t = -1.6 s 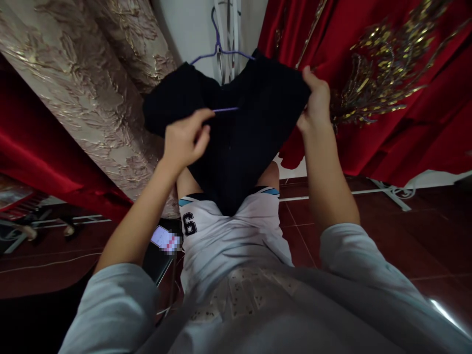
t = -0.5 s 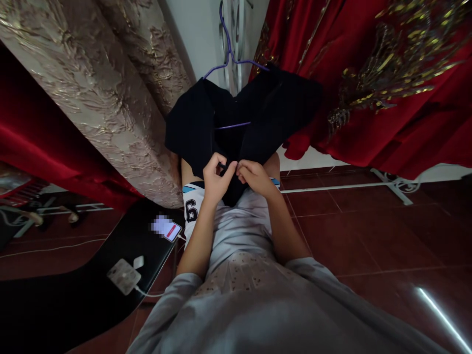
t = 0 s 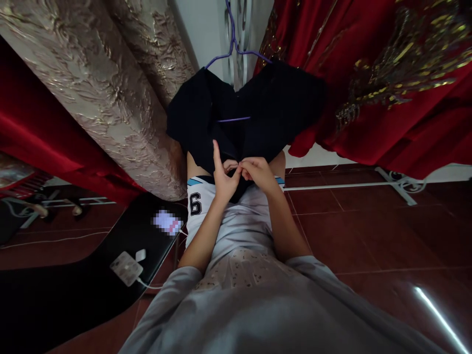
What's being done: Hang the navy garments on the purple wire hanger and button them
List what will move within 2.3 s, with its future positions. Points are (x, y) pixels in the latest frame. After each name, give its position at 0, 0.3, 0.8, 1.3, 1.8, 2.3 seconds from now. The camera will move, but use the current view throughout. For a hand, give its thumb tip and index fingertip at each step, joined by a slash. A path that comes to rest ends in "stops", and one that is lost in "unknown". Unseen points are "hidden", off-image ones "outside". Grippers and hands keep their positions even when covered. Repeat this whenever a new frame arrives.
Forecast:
navy garment: (237, 128) (235, 126) (241, 129) (240, 131) (236, 133) (247, 136)
left hand: (243, 164)/(218, 144) (243, 163)/(230, 145) (248, 82)/(242, 83) (246, 85)/(235, 85) (220, 64)/(214, 67) unknown
right hand: (241, 165)/(239, 173) (243, 74)/(236, 92) (248, 61)/(246, 87) (239, 79)/(243, 98) (235, 103)/(240, 112) (241, 140)/(241, 146)

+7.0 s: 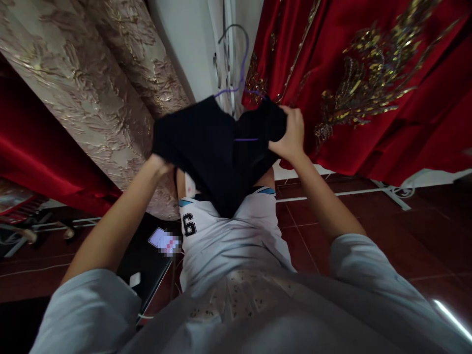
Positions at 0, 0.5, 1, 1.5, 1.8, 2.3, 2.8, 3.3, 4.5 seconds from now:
navy garment: (225, 149) (227, 148) (230, 151) (233, 147) (233, 147) (232, 148) (232, 147) (229, 144) (240, 159)
left hand: (176, 123)/(192, 133) (194, 153)/(185, 141) (192, 163)/(185, 155) (198, 167)/(193, 161) (216, 180)/(214, 171) (237, 186)/(236, 184) (232, 182)/(235, 180) (233, 182)/(230, 177) (206, 158)/(205, 160)
right hand: (262, 136)/(276, 108) (274, 132)/(281, 96) (233, 176)/(238, 172) (240, 173)/(241, 179) (234, 180)/(236, 186) (238, 178)/(242, 183) (234, 180)/(236, 183) (239, 136)/(239, 143) (244, 156)/(242, 161)

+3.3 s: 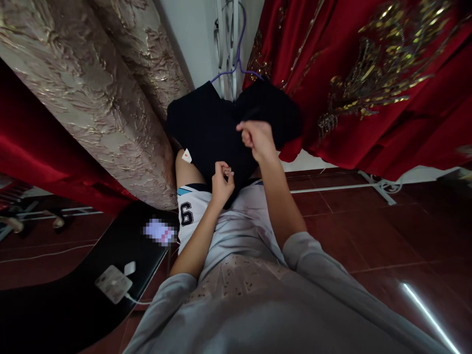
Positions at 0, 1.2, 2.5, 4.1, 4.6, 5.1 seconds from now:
navy garment: (229, 133) (240, 150) (232, 156) (248, 137) (243, 135) (248, 127)
purple wire hanger: (238, 72) (238, 72) (238, 72) (238, 72) (238, 72) (239, 48)
left hand: (231, 174)/(229, 168) (204, 147)/(203, 150) (183, 139)/(179, 139) (204, 82)/(199, 77) (219, 73)/(206, 87) (216, 68)/(224, 67)
right hand: (240, 124)/(240, 132) (244, 146)/(242, 152) (264, 121)/(266, 124) unknown

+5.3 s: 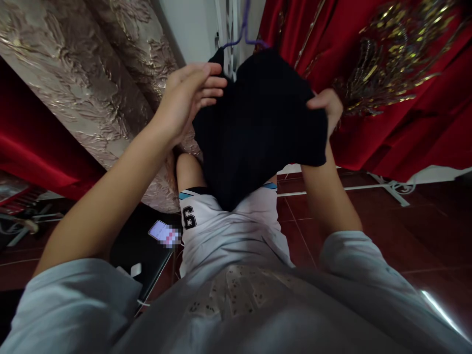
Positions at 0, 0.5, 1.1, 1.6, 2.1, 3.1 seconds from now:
navy garment: (252, 128) (191, 181) (230, 123) (232, 139) stops
purple wire hanger: (243, 43) (184, 134) (222, 77) stops
left hand: (208, 68)/(222, 73) (186, 154)/(190, 148) (194, 118)/(194, 101) (226, 160)/(223, 151) (233, 155)/(226, 154) (234, 146)/(227, 132)
right hand: (300, 100)/(283, 98) (234, 142)/(237, 124) (310, 56)/(287, 74) (282, 136)/(283, 136) (227, 164)/(232, 182) (227, 86)/(228, 108)

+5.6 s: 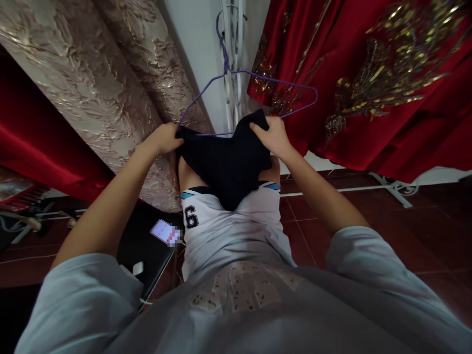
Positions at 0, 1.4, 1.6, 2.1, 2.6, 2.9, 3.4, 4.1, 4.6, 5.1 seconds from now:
navy garment: (230, 162) (240, 135) (245, 126) (209, 187) (230, 128) (230, 135) (233, 141) (235, 137) (235, 135) (238, 144)
purple wire hanger: (232, 84) (227, 69) (214, 61) (210, 114) (262, 56) (241, 63) (244, 75) stops
left hand: (178, 137)/(175, 131) (196, 86)/(185, 88) (207, 92)/(196, 86) (234, 111)/(227, 112) (157, 109)/(187, 123) (203, 139)/(194, 128) (197, 156)/(194, 148) (234, 173)/(235, 172) (239, 177)/(236, 170) (248, 99)/(241, 98)
right hand: (249, 124)/(261, 132) (334, 66)/(296, 115) (339, 41)/(280, 95) (225, 140)/(232, 103) (277, 112)/(297, 84) (280, 119)/(290, 76) (237, 165)/(241, 159) (232, 171)/(237, 173) (242, 128)/(241, 138) (247, 101)/(248, 113)

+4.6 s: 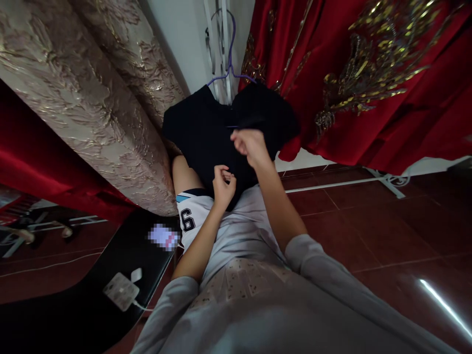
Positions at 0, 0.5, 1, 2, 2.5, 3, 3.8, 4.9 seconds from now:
navy garment: (227, 136) (230, 145) (236, 156) (225, 160) (241, 136) (238, 134) (198, 177) (225, 137)
purple wire hanger: (230, 76) (230, 76) (230, 76) (230, 76) (230, 76) (230, 76) (185, 133) (217, 75)
left hand: (234, 177)/(230, 171) (236, 100)/(230, 99) (193, 151)/(193, 156) (179, 114)/(181, 118) (197, 96)/(188, 91) (194, 95)/(186, 96) (180, 137)/(180, 130) (227, 150)/(210, 144)
right hand: (233, 129)/(233, 138) (237, 102)/(238, 114) (236, 148)/(235, 154) (254, 122)/(258, 128) unknown

